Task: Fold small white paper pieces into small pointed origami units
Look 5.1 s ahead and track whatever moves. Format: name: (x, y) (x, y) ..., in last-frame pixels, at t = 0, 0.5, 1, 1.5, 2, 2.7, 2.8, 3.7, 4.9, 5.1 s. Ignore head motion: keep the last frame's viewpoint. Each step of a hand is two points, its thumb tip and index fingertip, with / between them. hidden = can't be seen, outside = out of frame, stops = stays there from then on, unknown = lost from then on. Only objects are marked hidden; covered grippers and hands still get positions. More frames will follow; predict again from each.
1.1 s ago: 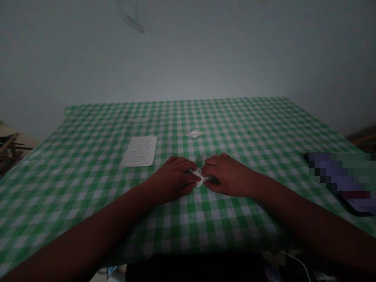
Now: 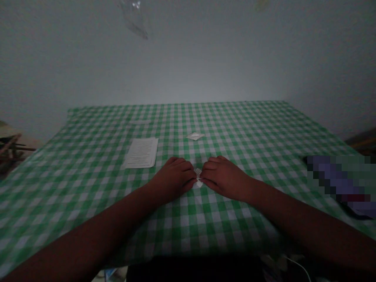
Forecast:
small folded white paper: (199, 178) (198, 176) (198, 175) (199, 171) (199, 167) (201, 173) stops
left hand: (196, 181)/(195, 180) (189, 178)/(189, 178) (193, 176)/(192, 178) (194, 174)/(194, 174) (192, 172)/(194, 170) (193, 175)/(195, 172) (193, 175)/(195, 172) (194, 173)/(195, 173) (193, 171)/(195, 168) (195, 172)/(196, 171)
right hand: (201, 180)/(203, 181) (202, 177)/(203, 179) (201, 173)/(202, 176) (202, 170)/(199, 172) (202, 171)/(200, 169) (202, 169)/(205, 168) (202, 169)/(206, 168) (201, 170)/(204, 167) (202, 166)/(202, 168) (201, 167)/(200, 169)

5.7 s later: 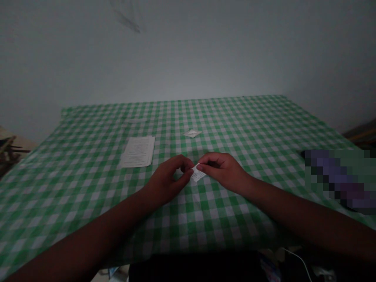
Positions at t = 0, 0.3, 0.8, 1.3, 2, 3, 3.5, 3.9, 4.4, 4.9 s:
left hand: (192, 171)/(193, 172) (191, 173)/(193, 172) (194, 173)/(194, 174) (191, 174)/(191, 176) (190, 170)/(188, 174) (189, 166)/(187, 172) (187, 164)/(184, 170) (191, 170)/(189, 175) (186, 174)/(186, 175) (187, 174)/(189, 173)
right hand: (197, 167)/(197, 169) (197, 168)/(197, 170) (197, 174)/(196, 177) (197, 174)/(196, 172) (198, 176)/(198, 173) (199, 166)/(199, 167) (203, 165)/(200, 165) (202, 166)/(203, 171) (200, 169)/(200, 171) (198, 182)/(195, 180)

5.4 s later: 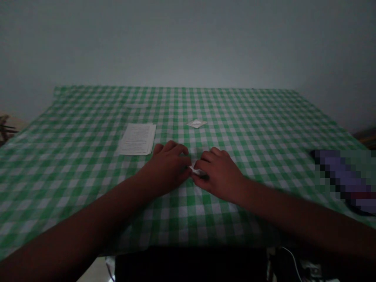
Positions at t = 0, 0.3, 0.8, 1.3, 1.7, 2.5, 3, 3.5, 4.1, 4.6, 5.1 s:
left hand: (190, 170)/(188, 169) (190, 170)/(190, 168) (185, 165)/(185, 164) (176, 168)/(188, 166) (177, 177)/(193, 175) (174, 181)/(194, 176) (180, 177)/(197, 168) (179, 180)/(196, 170) stops
right hand: (193, 175)/(197, 172) (193, 176)/(196, 171) (192, 176)/(188, 166) (193, 176)/(188, 166) (192, 175)/(195, 157) (207, 165)/(199, 163) (206, 164)/(196, 159) (205, 169)/(198, 164) (206, 160)/(200, 154) (205, 172)/(198, 166) (206, 163)/(199, 156)

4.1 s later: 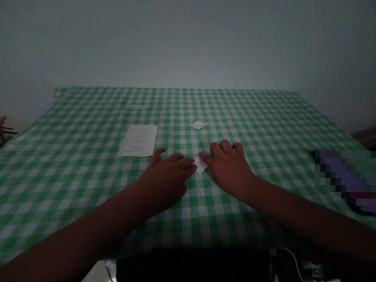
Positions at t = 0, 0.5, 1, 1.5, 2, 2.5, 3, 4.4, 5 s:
right hand: (208, 161)/(201, 155) (207, 173)/(200, 167) (208, 164)/(201, 157) (205, 175)/(198, 168) (206, 179)/(199, 172) (210, 177)/(206, 177) (209, 169)/(200, 160) (205, 175)/(199, 168) (207, 162)/(201, 156)

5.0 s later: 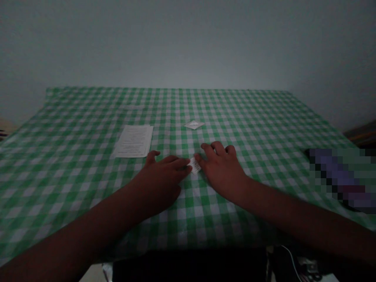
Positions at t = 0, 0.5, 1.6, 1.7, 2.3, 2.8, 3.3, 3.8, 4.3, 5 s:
left hand: (174, 184)/(193, 173) (174, 183)/(195, 172) (187, 175)/(193, 172) (189, 173)/(192, 171) (188, 170)/(193, 160) (184, 166)/(189, 167) (188, 177)/(190, 172) (186, 166)/(187, 164) (186, 167)/(189, 164) (189, 164)/(190, 164)
right hand: (203, 162)/(198, 157) (203, 180)/(194, 169) (203, 163)/(201, 161) (201, 164)/(202, 163) (200, 164)/(199, 163) (198, 172)/(194, 170) (196, 176)/(194, 174) (195, 163)/(196, 166) (194, 161)/(196, 161) (193, 168)/(190, 166)

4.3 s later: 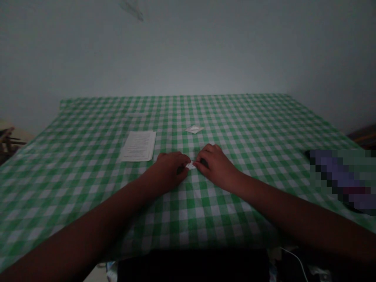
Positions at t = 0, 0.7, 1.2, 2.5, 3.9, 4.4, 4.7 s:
left hand: (187, 169)/(190, 167) (190, 166)/(191, 167) (182, 167)/(188, 168) (181, 170)/(188, 170) (195, 169)/(197, 163) (194, 170)/(197, 166) (194, 170)/(197, 167)
right hand: (195, 164)/(197, 163) (194, 170)/(191, 169) (198, 173)/(192, 171) (194, 176)/(189, 173) (196, 164)/(197, 167) (196, 165)/(200, 171) (196, 165)/(199, 172)

